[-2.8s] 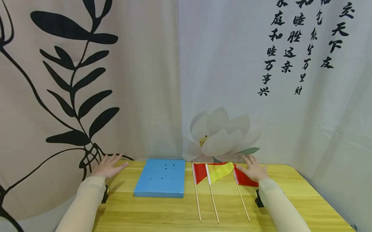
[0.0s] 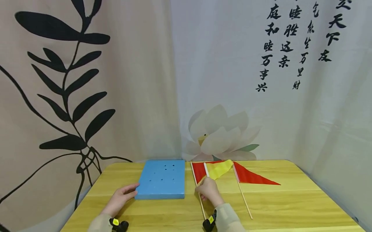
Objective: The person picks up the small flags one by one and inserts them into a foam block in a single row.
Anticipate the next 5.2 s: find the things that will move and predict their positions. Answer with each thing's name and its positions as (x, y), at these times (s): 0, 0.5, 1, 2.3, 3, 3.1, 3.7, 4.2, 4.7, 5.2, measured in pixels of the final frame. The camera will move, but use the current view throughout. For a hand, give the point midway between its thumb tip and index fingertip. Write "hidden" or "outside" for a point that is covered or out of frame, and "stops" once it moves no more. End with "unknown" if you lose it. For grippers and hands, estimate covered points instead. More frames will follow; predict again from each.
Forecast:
red pennant flag on a stick: (198, 173) (199, 172) (200, 168) (202, 135) (190, 122) (187, 121) (174, 122) (168, 127) (164, 129) (162, 132)
right hand: (196, 191) (194, 186) (197, 175) (193, 155) (175, 144) (172, 144) (158, 145) (152, 149) (149, 152) (148, 153)

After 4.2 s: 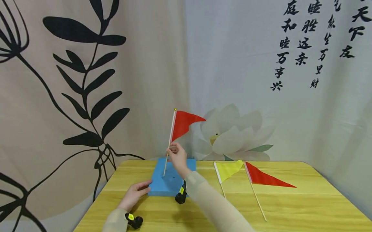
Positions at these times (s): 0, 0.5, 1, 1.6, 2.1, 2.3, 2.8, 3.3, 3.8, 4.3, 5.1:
red pennant flag on a stick: (180, 126) (175, 127) (174, 131) (172, 135) (180, 138) stops
right hand: (164, 147) (161, 150) (160, 151) (160, 154) (163, 156) (165, 159) (197, 162) (220, 178) (220, 187) (220, 192) (219, 188)

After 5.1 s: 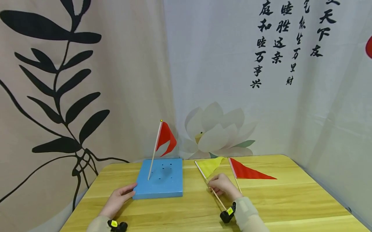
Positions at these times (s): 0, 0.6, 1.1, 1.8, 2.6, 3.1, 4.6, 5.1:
yellow pennant flag on a stick: (208, 167) (208, 163) (209, 144) (214, 122) (184, 121) (172, 123) (179, 128) (177, 129)
right hand: (204, 186) (204, 176) (205, 162) (200, 146) (158, 147) (151, 150) (160, 150) (159, 152)

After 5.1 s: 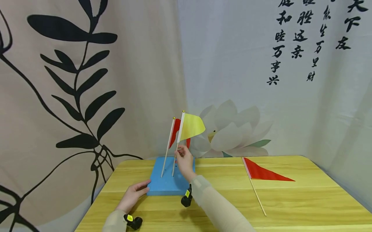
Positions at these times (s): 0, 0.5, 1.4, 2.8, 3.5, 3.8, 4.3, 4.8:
right hand: (172, 150) (172, 154) (184, 161) (248, 177) (249, 186) (250, 186) (252, 184) (247, 182)

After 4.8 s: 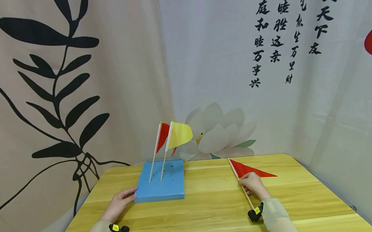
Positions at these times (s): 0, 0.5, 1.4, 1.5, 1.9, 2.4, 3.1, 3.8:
red pennant flag on a stick: (241, 169) (240, 166) (232, 150) (231, 148) (230, 136) (208, 132) (189, 132) (186, 134)
right hand: (235, 183) (235, 176) (233, 156) (232, 153) (226, 148) (199, 151) (175, 152) (171, 152)

